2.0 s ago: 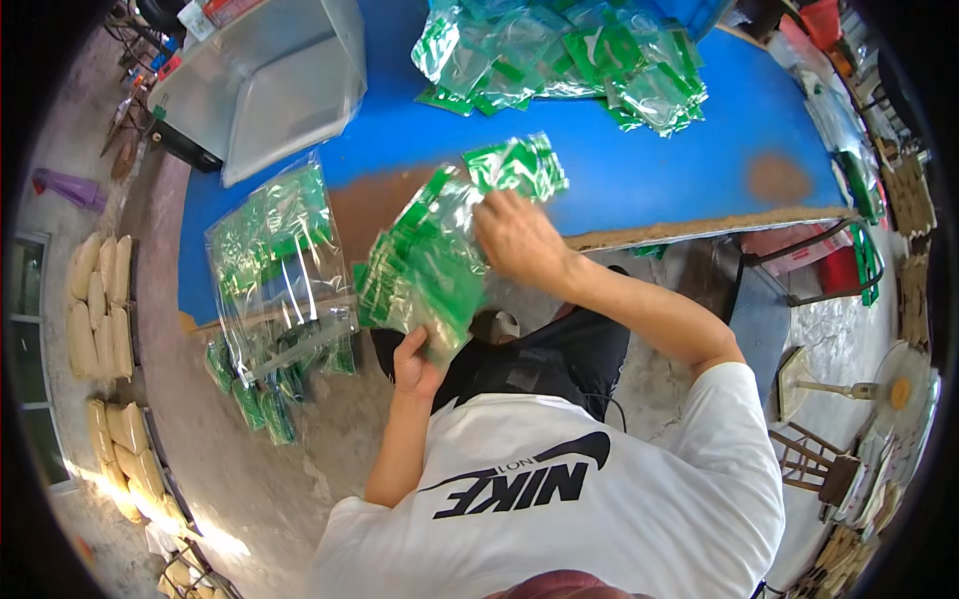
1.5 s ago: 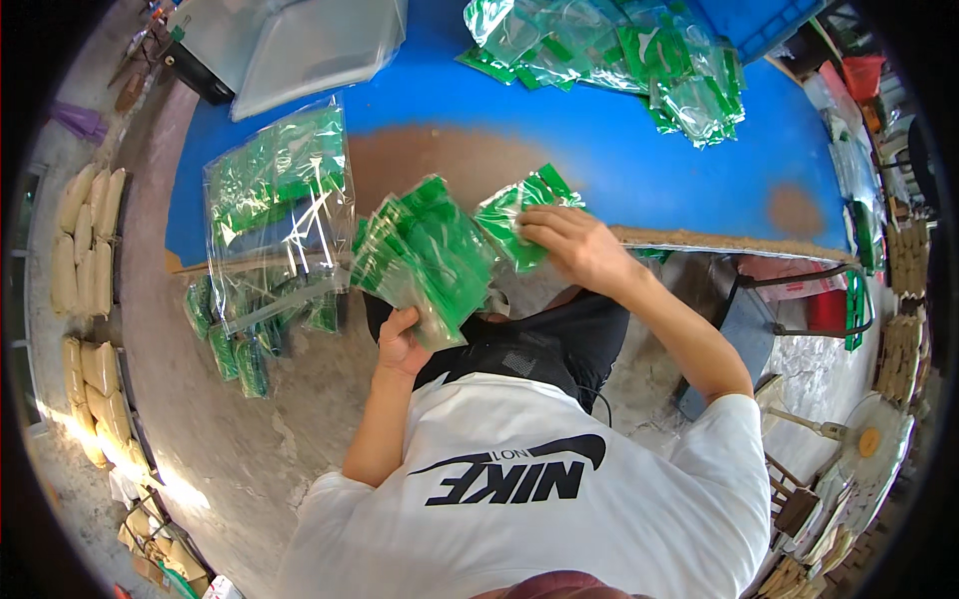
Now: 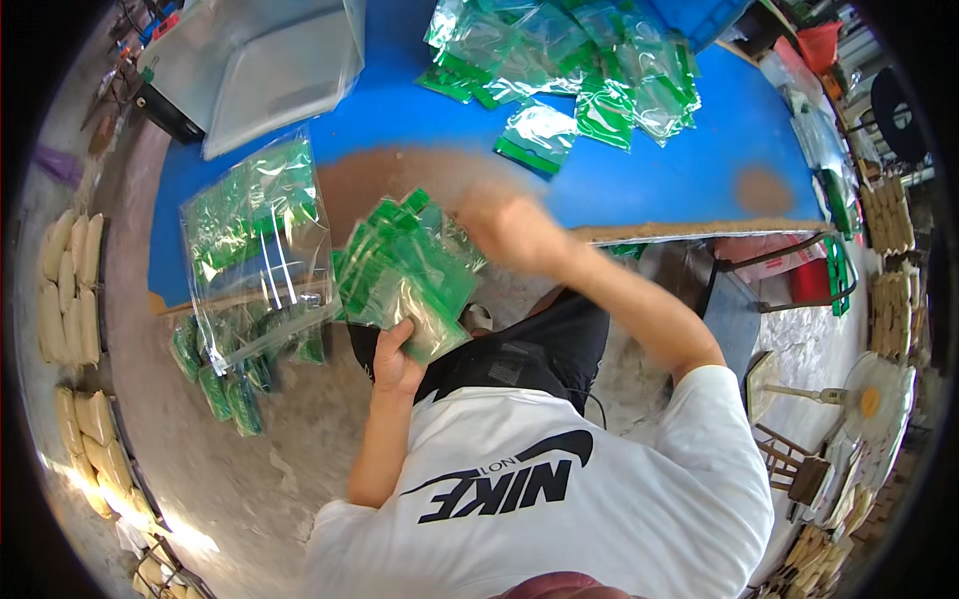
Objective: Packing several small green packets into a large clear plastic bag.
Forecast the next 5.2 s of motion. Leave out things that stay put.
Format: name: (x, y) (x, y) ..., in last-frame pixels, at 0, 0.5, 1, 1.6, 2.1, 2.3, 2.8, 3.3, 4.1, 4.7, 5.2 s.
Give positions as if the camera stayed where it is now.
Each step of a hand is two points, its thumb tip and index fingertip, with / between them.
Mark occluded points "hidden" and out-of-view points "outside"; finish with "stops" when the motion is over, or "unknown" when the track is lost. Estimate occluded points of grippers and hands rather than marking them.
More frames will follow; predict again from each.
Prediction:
stack of green packets: (405, 273) (413, 262) (410, 280) (378, 300) (362, 295) (390, 250) (435, 160) (430, 154) (452, 206) (461, 270) (459, 262)
small green packet: hidden hidden hidden (439, 125) (432, 209) hidden hidden hidden hidden hidden hidden
left hand: (408, 322)/(409, 289) (410, 318)/(417, 290) (403, 332)/(424, 286) (358, 356)/(374, 318) (344, 351)/(364, 300) (372, 304)/(383, 261) (446, 215)/(410, 141) (455, 210)/(424, 143) (465, 260)/(440, 194) (354, 274)/(401, 210) (377, 289)/(355, 259)
right hand: (478, 219)/(470, 203) (495, 187)/(497, 165) (496, 237)/(491, 226) (402, 229)/(416, 163) (448, 246)/(445, 230) (457, 236)/(449, 232) (450, 220)/(483, 128) (448, 228)/(466, 139) (481, 261)/(486, 198) (496, 277)/(488, 217) (482, 288)/(506, 181)

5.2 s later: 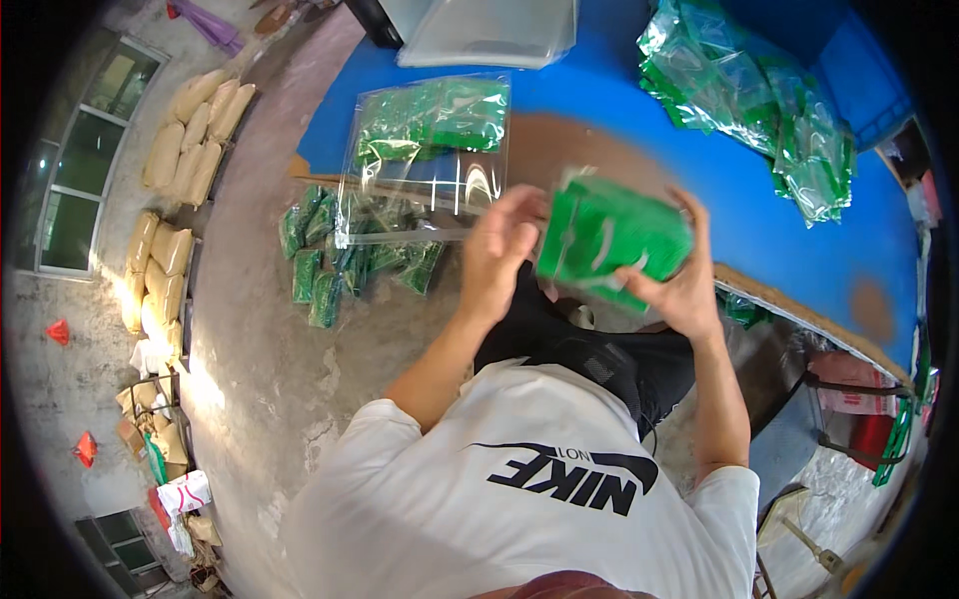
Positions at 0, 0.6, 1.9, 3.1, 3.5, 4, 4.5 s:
stack of green packets: (614, 240) (658, 170) (514, 147) hidden hidden hidden hidden
large clear plastic bag: (427, 156) (450, 149) (557, 160) (582, 176) (579, 192) (494, 160) (470, 141)
pile of loose green packets: (749, 102) (749, 102) (749, 102) (749, 102) (750, 110) (734, 123) (745, 134)
left hand: (533, 230)/(522, 197) (422, 180)/(421, 168) (447, 112)/(456, 96) (576, 174)/(585, 117) (563, 210)/(580, 151) (464, 160)/(495, 122) (576, 267)/(582, 271)
right hand: (624, 271)/(678, 188) (653, 193)/(709, 156) (532, 130)/(572, 127) (703, 221)/(703, 210) (788, 118)/(821, 110) (699, 149)/(731, 124) (720, 243)/(737, 214)

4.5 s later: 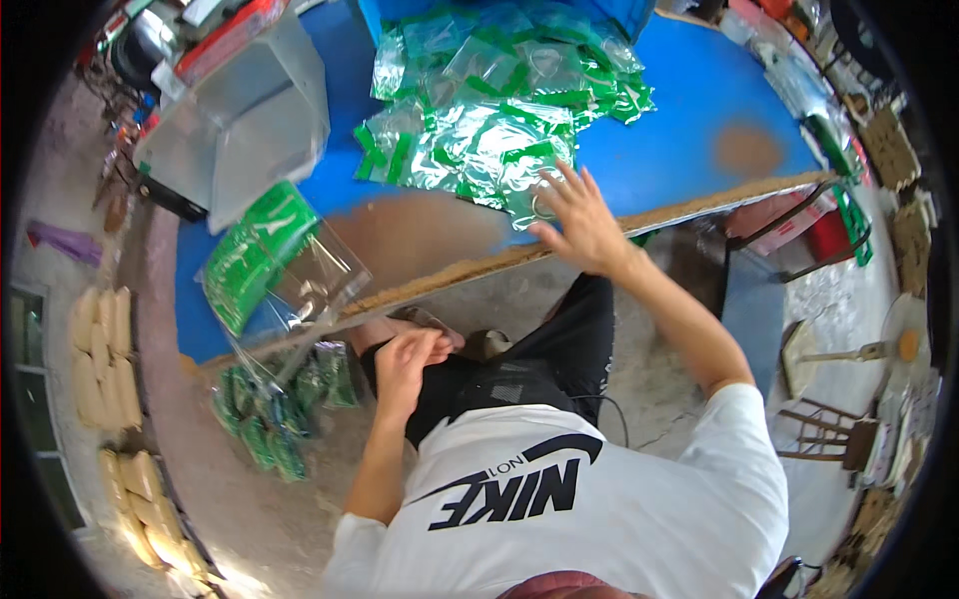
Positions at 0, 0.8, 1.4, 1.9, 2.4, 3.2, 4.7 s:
stack of green packets: hidden (425, 290) (435, 276) (445, 274) (426, 294) (426, 303) (419, 305)
pile of loose green packets: (502, 108) (475, 116) stops
left hand: (424, 329)/(435, 327) (417, 307)/(431, 301) (445, 304)/(447, 291) (454, 306)/(456, 292) (437, 314)/(444, 297) (429, 332)/(432, 314) (424, 329)/(429, 307)
right hand: (535, 221)/(537, 183) (520, 256)/(499, 243) (496, 289)/(481, 258) (500, 185)/(508, 154) (468, 249)/(474, 262) (508, 199)/(528, 167) (487, 272)/(484, 251)

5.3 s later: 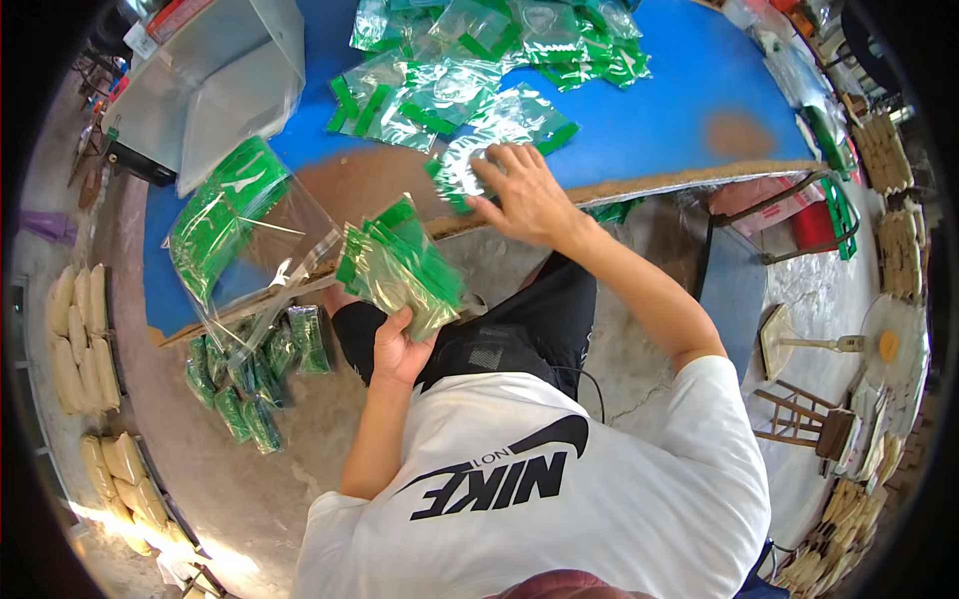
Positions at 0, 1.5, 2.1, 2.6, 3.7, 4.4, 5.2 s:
stack of green packets: (399, 270) (359, 282) (371, 278) (366, 287) (381, 272) (356, 287) (371, 287)
left hand: (401, 309)/(412, 279) (369, 306)/(378, 277) (383, 312)/(381, 284) (379, 322)/(379, 288) (387, 311)/(388, 277) (365, 332)/(362, 293) (371, 327)/(374, 294)
right hand: (469, 199)/(477, 163) (415, 183)/(403, 167) (423, 252)/(400, 236) (470, 182)/(461, 162) (408, 221)/(409, 198) (374, 148)/(382, 116) (397, 152)/(399, 139)

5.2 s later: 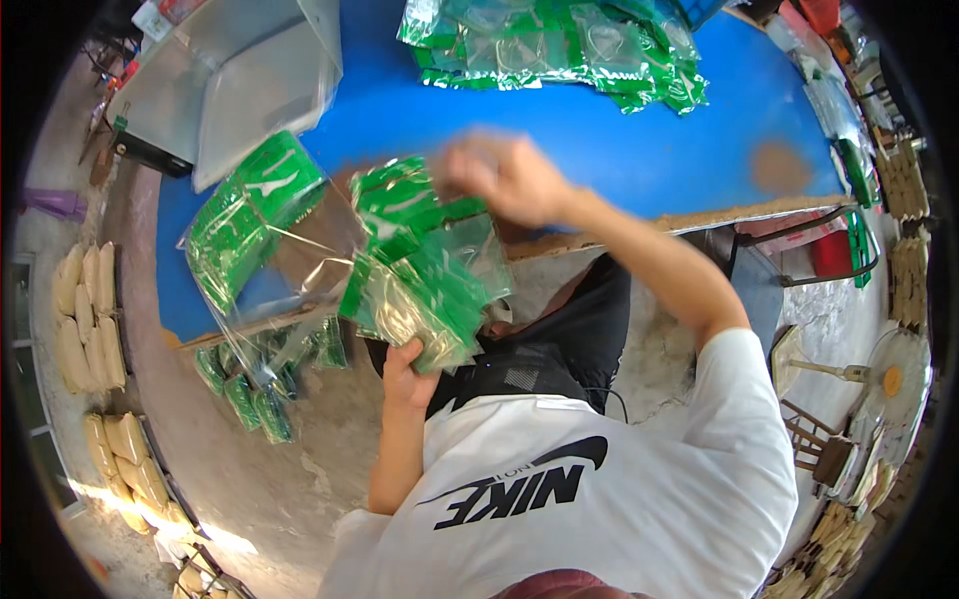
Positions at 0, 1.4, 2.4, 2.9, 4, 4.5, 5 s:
stack of green packets: (417, 299) (414, 284) (385, 291) (409, 293) (408, 286) (420, 162) (435, 187)
left hand: (417, 344)/(418, 305) (409, 329)/(421, 289) (392, 330)/(393, 296) (411, 337)/(412, 296) (398, 339)/(428, 282) (446, 231)/(395, 160) (458, 232)/(381, 145)
right hand: (465, 164)/(465, 148) (482, 184)/(494, 160) (439, 151)/(450, 134) (432, 198)/(423, 187) (506, 210)/(499, 203) (456, 248)/(483, 107) (454, 231)/(466, 130)

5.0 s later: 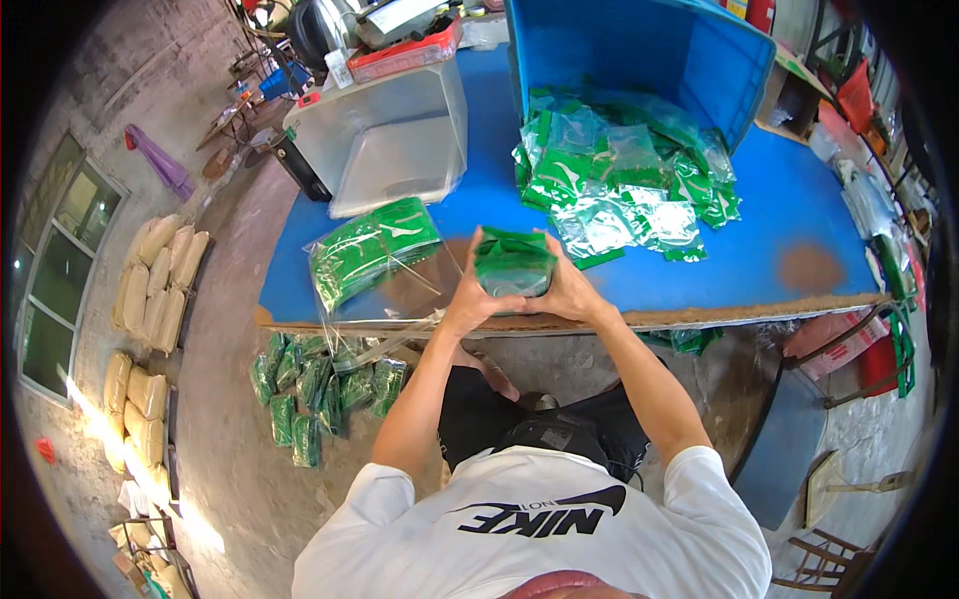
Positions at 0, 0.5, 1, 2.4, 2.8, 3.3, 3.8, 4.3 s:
stack of green packets: (512, 264) (503, 261) (501, 263) (496, 297) (533, 293) (546, 299) (531, 339) (528, 353)
left hand: (523, 299)/(480, 226) (491, 257)/(452, 214) (459, 231)/(478, 218) (509, 327)/(505, 284) (512, 296)/(502, 276) (534, 334)/(513, 306) (502, 331)/(480, 290) (473, 308)/(472, 280)
right hand: (520, 299)/(540, 227) (510, 302)/(533, 236) (510, 305)/(533, 232) (545, 286)/(540, 284) (534, 321)/(539, 286) (562, 311)/(620, 250) (530, 348)/(545, 299) (524, 348)/(536, 306)

